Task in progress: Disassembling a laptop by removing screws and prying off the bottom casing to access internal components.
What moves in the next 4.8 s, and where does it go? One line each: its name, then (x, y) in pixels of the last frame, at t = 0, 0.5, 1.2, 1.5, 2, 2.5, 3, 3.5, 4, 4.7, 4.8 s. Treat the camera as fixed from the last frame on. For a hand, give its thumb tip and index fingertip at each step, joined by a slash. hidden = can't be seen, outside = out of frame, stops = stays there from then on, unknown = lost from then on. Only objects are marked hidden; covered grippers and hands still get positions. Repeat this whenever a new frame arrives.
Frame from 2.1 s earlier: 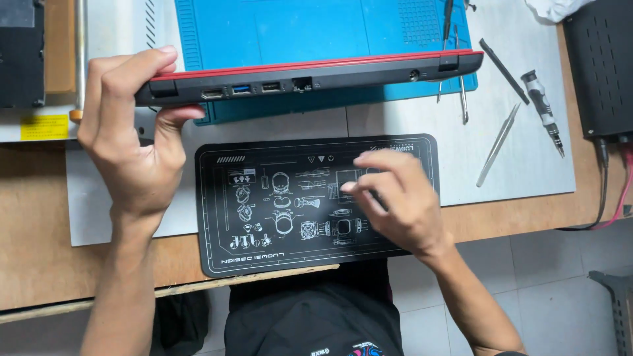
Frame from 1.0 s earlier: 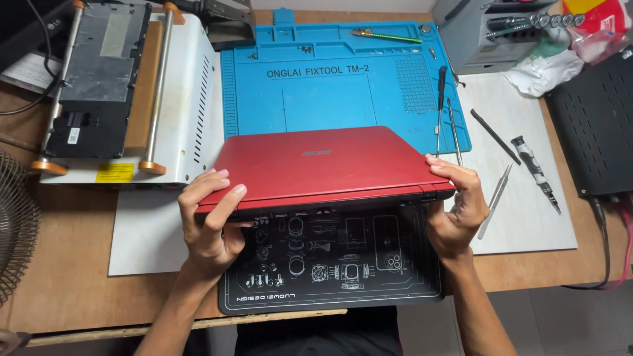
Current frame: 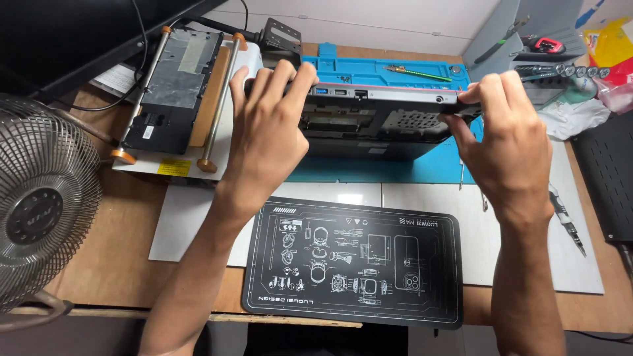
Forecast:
red laptop: (366, 117) (365, 105) (362, 89) (360, 91) (360, 94) (361, 93) (363, 92) (362, 94) (365, 100) stops
black laptop bottom casing: (368, 125) (365, 112) (363, 96) (360, 97) (360, 100) (362, 100) (364, 99) (363, 101) (366, 108) stops
left hand: (270, 116)/(312, 85) (346, 89)/(329, 55) (302, 58)/(300, 43) (295, 55)/(288, 43) (296, 57)/(290, 45) (290, 62)/(287, 43) (287, 64)/(278, 43) (293, 75)/(279, 49) (274, 62)/(282, 66) (312, 76)/(275, 45) (310, 94)/(254, 54)
right hand: (445, 116)/(471, 102) (437, 83)/(464, 64) (423, 71)/(456, 52) (422, 71)/(457, 55) (421, 70)/(458, 59) (433, 74)/(457, 58) (437, 77)/(461, 60) (438, 77)/(463, 59) (437, 87)/(470, 63) (433, 120)/(437, 116) (436, 122)/(439, 113)

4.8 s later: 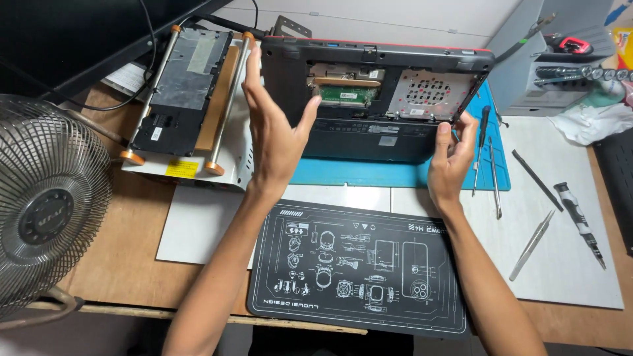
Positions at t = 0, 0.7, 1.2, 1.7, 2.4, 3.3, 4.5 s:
red laptop: (374, 101) (371, 108) (355, 142) (354, 152) (360, 157) (360, 165) (367, 151)
black laptop bottom casing: (374, 109) (374, 118) (360, 144) (363, 155) (367, 160) stops
left hand: (316, 94)/(258, 53) (325, 142)/(269, 98) (314, 143)/(276, 118) (315, 146)/(281, 132) (318, 143)/(284, 128) (318, 135)/(294, 121) (325, 116)/(303, 102)
right hand: (448, 124)/(451, 114) (459, 130)/(459, 105) (438, 132)/(433, 143) (443, 133)/(444, 155) (448, 135)/(457, 161) (437, 138)/(449, 158) (421, 121)/(421, 111)

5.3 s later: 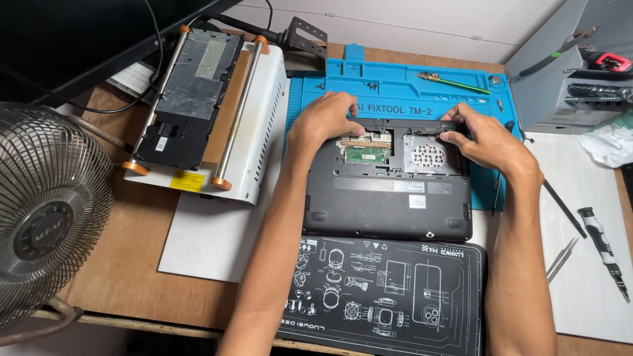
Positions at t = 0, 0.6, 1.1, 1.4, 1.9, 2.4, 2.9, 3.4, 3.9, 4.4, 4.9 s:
left hand: (361, 135)/(352, 119) (358, 130)/(360, 124) (354, 131)/(362, 119) (348, 126)/(365, 115) (347, 122)/(365, 115) (348, 113)/(361, 108) (359, 123)/(359, 111) (374, 137)/(369, 123) (395, 119)/(379, 112) (384, 109)/(374, 96) (265, 69)/(227, 41)
right hand: (444, 135)/(446, 126) (445, 132)/(448, 124) (447, 130)/(449, 122) (449, 128)/(450, 117) (454, 117)/(454, 107) (457, 109)/(459, 95) (458, 131)/(459, 120) (402, 125)/(406, 96) (237, 287)/(253, 262) (235, 262)/(258, 238) (195, 274)/(216, 220)

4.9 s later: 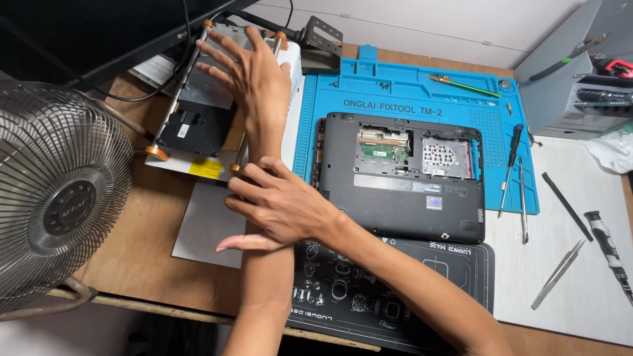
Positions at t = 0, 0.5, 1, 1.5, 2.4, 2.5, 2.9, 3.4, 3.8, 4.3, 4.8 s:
black vented access panel: (211, 91) (221, 100) (224, 99) (228, 96) (351, 65) (386, 64) (452, 71) (488, 92) (472, 109) (428, 129) (419, 133)
left hand: (286, 64)/(252, 35) (272, 84)/(252, 53) (273, 74)/(261, 48) (291, 69)/(252, 33) (432, 63)/outside (468, 72)/outside (505, 87)/outside (485, 87)/outside (363, 136)/(344, 103) (331, 139)/(321, 128) (335, 141)/(322, 133)
right hand: (218, 250)/(238, 202) (204, 244)/(241, 209) (204, 247)/(245, 216) (208, 248)/(240, 220) (304, 218)/(335, 207) (379, 181)/(399, 177) (479, 123)/(496, 81) (463, 152)/(472, 64) (461, 125)/(473, 77) (415, 124)/(424, 104) (402, 123)/(420, 110)

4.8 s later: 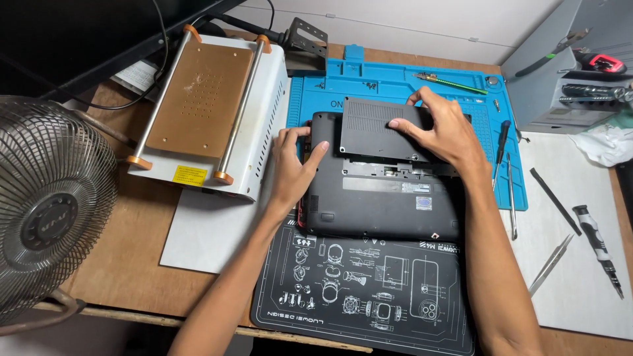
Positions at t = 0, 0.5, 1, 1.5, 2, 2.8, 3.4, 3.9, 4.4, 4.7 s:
black laptop bottom casing: (386, 176) (391, 174) (392, 177) (381, 184) (370, 180) stops
black vented access panel: (408, 133) (412, 129) (415, 128) (403, 128) (398, 133) (391, 143) (389, 142) (390, 142) (387, 141) (392, 146)
left hand: (325, 144)/(312, 136) (323, 139)/(317, 127) (329, 147)/(319, 127) (319, 140)/(316, 123) (313, 139)/(292, 123) (316, 139)/(313, 123) (316, 139)/(317, 121) (316, 140)/(310, 122) (295, 126)/(298, 125) (298, 127)/(301, 125)
right hand: (392, 124)/(409, 110) (400, 115)/(416, 104) (407, 114)/(423, 106) (402, 120)/(423, 104) (392, 142)/(416, 111) (381, 157)/(426, 137) (377, 156)/(422, 136) (376, 156)/(420, 135) (378, 155)/(423, 133) (384, 160)/(423, 135)

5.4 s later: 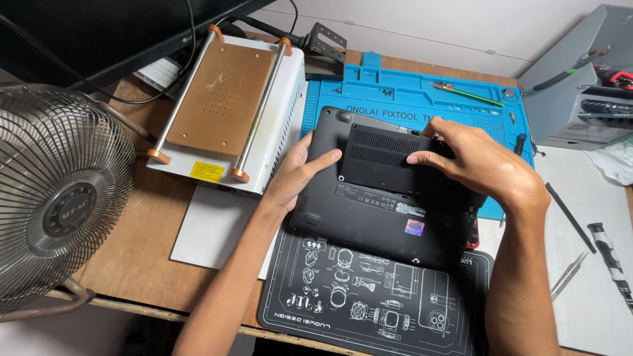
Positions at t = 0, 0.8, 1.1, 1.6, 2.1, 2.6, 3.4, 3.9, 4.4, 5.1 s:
black laptop bottom casing: (387, 189) (388, 190) (388, 192) (388, 192) (388, 192) (389, 192) (394, 180) (397, 177) (400, 178) (407, 179)
black vented access panel: (415, 167) (414, 168) (416, 171) (416, 172) (416, 172) (417, 172) (417, 153) (421, 150) (424, 150) (433, 153)
left hand: (339, 152)/(340, 131) (346, 171)/(334, 128) (347, 173)/(341, 131) (349, 173)/(341, 128) (349, 172)/(341, 128) (349, 173)/(340, 126) (341, 163)/(329, 124) (338, 161)/(329, 122) (340, 161)/(328, 120) (350, 172)/(347, 150)
right hand: (411, 160)/(436, 153) (417, 175)/(431, 150) (422, 188)/(433, 158) (423, 191)/(433, 158) (424, 189)/(432, 157) (424, 153)/(455, 107) (493, 181)/(495, 169) (490, 186)/(479, 172) stops

